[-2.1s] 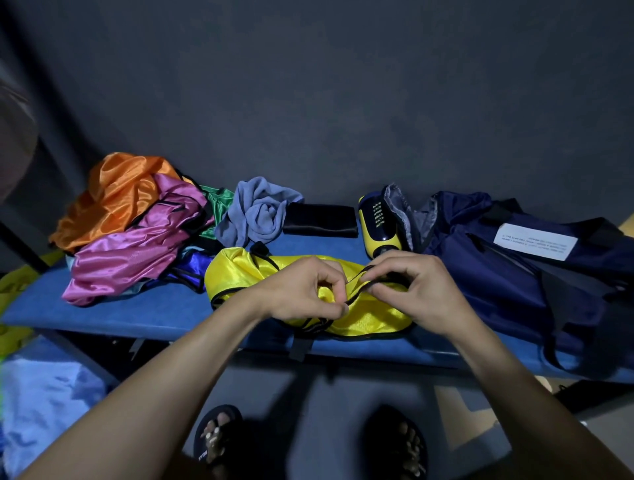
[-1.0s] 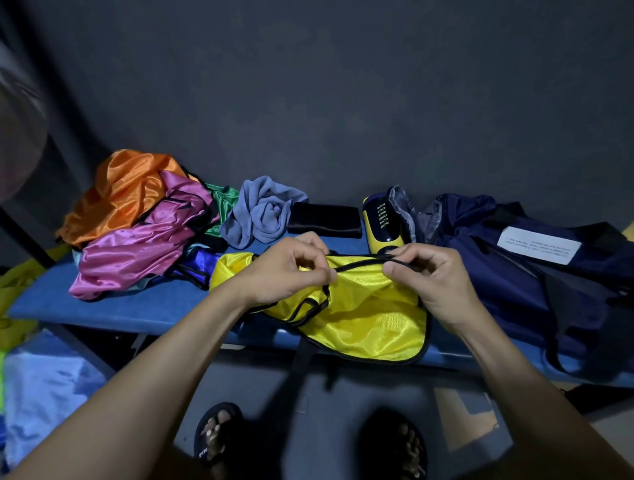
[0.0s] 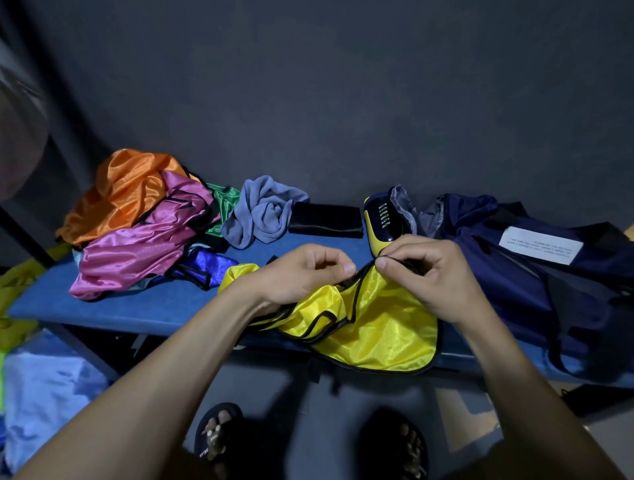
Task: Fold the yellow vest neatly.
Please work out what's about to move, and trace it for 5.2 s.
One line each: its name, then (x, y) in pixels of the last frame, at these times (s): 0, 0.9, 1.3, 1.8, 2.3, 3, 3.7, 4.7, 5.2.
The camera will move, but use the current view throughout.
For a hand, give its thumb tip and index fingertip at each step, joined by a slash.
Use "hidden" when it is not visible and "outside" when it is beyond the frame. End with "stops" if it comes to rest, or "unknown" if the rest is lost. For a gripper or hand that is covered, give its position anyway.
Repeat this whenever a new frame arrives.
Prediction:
yellow vest with black trim: (339, 312) (342, 312) (341, 311) (349, 312) (352, 301) (328, 324) (331, 321) (323, 319) (328, 325)
left hand: (353, 269)/(354, 280) (356, 256)/(352, 256) (361, 265)/(360, 245) (364, 261)/(362, 263) (364, 251)/(360, 239) (399, 293)/(375, 278) (375, 260)/(358, 276) (371, 267)/(346, 283) (375, 270)/(352, 287)
right hand: (378, 263)/(378, 268) (375, 244)/(383, 251) (364, 257)/(368, 245) (424, 319)/(443, 343) (417, 279)/(438, 274) (399, 237)/(388, 232) (392, 260)/(394, 238) (381, 268)/(382, 261) (402, 264)/(402, 246)

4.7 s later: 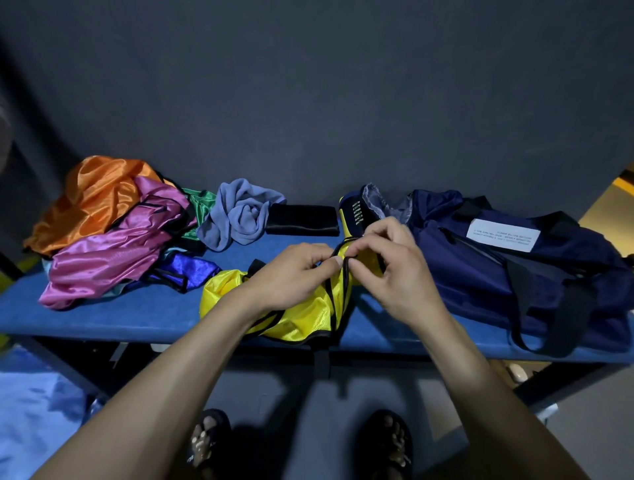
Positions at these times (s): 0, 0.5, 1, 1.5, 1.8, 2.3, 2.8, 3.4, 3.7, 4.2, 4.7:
yellow vest with black trim: (297, 312) (301, 316) (299, 326) (314, 315) (303, 307) (265, 254) (264, 248) (267, 264) (273, 269) (284, 267) (291, 288)
left hand: (341, 260)/(317, 275) (343, 261)/(322, 278) (361, 281)/(329, 278) (342, 254)/(324, 257) (318, 248)/(308, 254) (314, 137)/(282, 145) (306, 124)/(263, 147) (306, 139)/(265, 167) (316, 145)/(278, 173) (328, 139)/(288, 168) (286, 131)/(286, 139)
right hand: (351, 260)/(351, 253) (369, 254)/(368, 238) (360, 258)/(365, 258) (357, 239)/(371, 247) (357, 234)/(362, 239) (378, 110)/(393, 120) (369, 84)/(359, 101) (344, 141)/(363, 120) (338, 121)/(357, 140) (349, 129)/(358, 100) (360, 100)/(369, 120)

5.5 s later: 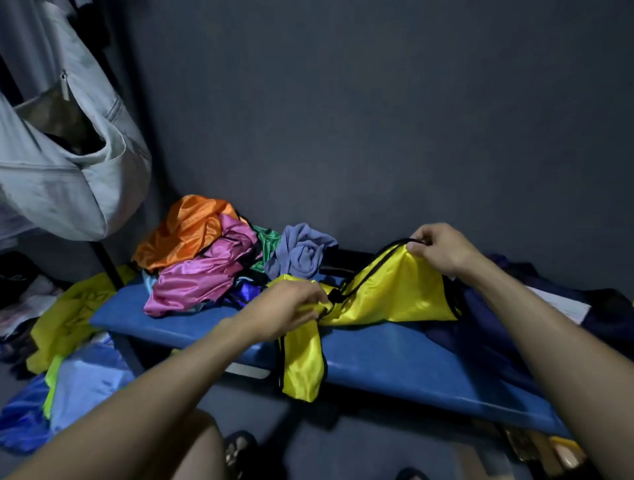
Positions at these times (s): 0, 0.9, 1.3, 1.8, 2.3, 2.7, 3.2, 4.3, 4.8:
yellow vest with black trim: (352, 302) (350, 291) (351, 289) (349, 295) (348, 296) (320, 304) (330, 294) (323, 300) (334, 303)
left hand: (317, 313)/(321, 302) (294, 353)/(310, 346) (281, 319)/(302, 308) (290, 335)/(296, 330) (274, 346)/(290, 335) (285, 334)/(296, 329) (297, 313)/(304, 313) (310, 295)/(316, 278) (322, 304)/(312, 295)
right hand: (406, 244)/(411, 248) (410, 215)/(409, 218) (405, 225)/(404, 227) (395, 241)/(396, 244) (390, 253)/(390, 255) (354, 301)/(332, 289) (310, 319)/(302, 309) (326, 303)/(333, 305) (331, 288)/(338, 292)

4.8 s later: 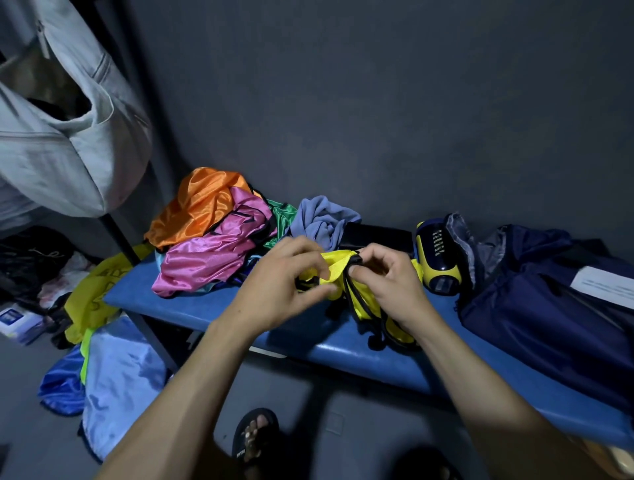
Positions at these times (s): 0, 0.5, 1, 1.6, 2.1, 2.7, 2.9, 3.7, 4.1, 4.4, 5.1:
yellow vest with black trim: (352, 287) (351, 286) (349, 288) (357, 282) (365, 272) (361, 279) (366, 272) (369, 277) (357, 283) (330, 298) (303, 316)
left hand: (337, 288)/(325, 277) (303, 273)/(308, 266) (331, 276)/(326, 235) (274, 195)/(274, 197) (175, 111)/(178, 119) (182, 186)/(174, 197) (163, 181)/(160, 190) (180, 178)/(177, 192) (176, 161)/(176, 175) (208, 91)/(203, 111) (272, 136)/(271, 135)
right hand: (348, 269)/(356, 273) (351, 275)/(358, 276) (344, 273)/(348, 276) (421, 238)/(412, 235) (537, 215)/(515, 208) (540, 243)/(528, 239) (540, 253)/(537, 244) (524, 268)/(527, 277) (521, 253)/(514, 247) (483, 225)/(467, 216) (369, 221)/(368, 235)

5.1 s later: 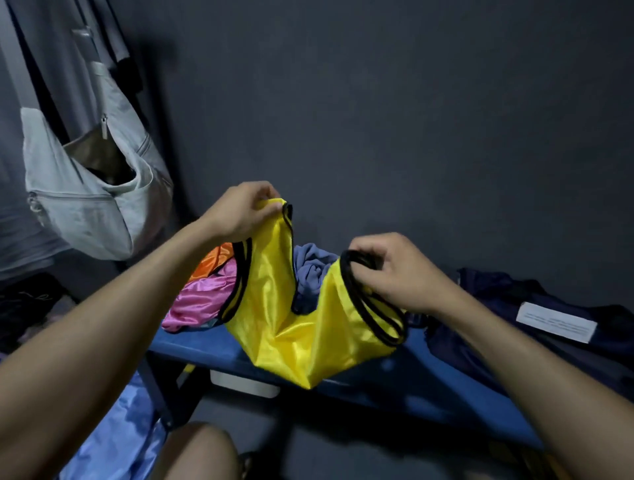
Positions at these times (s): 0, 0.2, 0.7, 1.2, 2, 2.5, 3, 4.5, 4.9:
yellow vest with black trim: (302, 336) (300, 300) (317, 309) (290, 297) (315, 310) (310, 316) (294, 295) (299, 347) (313, 341)
left hand: (280, 203)/(278, 202) (314, 230)/(313, 220) (351, 232)/(290, 245) (322, 231)/(307, 239) (285, 230)/(272, 241) (283, 226)/(265, 237) (265, 210)/(261, 219) (320, 264)/(297, 272) (331, 287)/(310, 286)
right hand: (350, 264)/(350, 274) (341, 235)/(350, 244) (340, 230)/(350, 240) (345, 284)/(356, 292) (348, 269)/(364, 294) (378, 287)/(373, 293) (360, 321)/(358, 315) (338, 276)/(324, 267) (346, 281)/(357, 275)

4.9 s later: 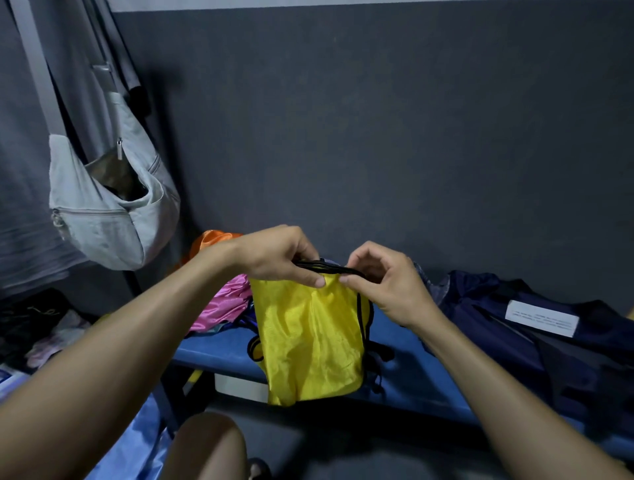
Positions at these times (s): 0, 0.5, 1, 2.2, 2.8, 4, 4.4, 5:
yellow vest with black trim: (312, 332) (309, 342) (322, 342) (324, 346) (322, 350) (320, 347) stops
left hand: (327, 283)/(309, 284) (323, 281)/(309, 287) (333, 281)/(312, 281) (332, 277)/(307, 285) (329, 278)/(323, 293) (333, 268)/(329, 283) (334, 267)/(330, 282) (338, 264)/(345, 251)
right hand: (341, 279)/(350, 273) (344, 276)/(340, 264) (340, 259)/(336, 254) (347, 262)/(355, 286) (339, 288)/(338, 280) (340, 285)/(348, 283) (338, 285)/(347, 283) (342, 282)/(345, 258)

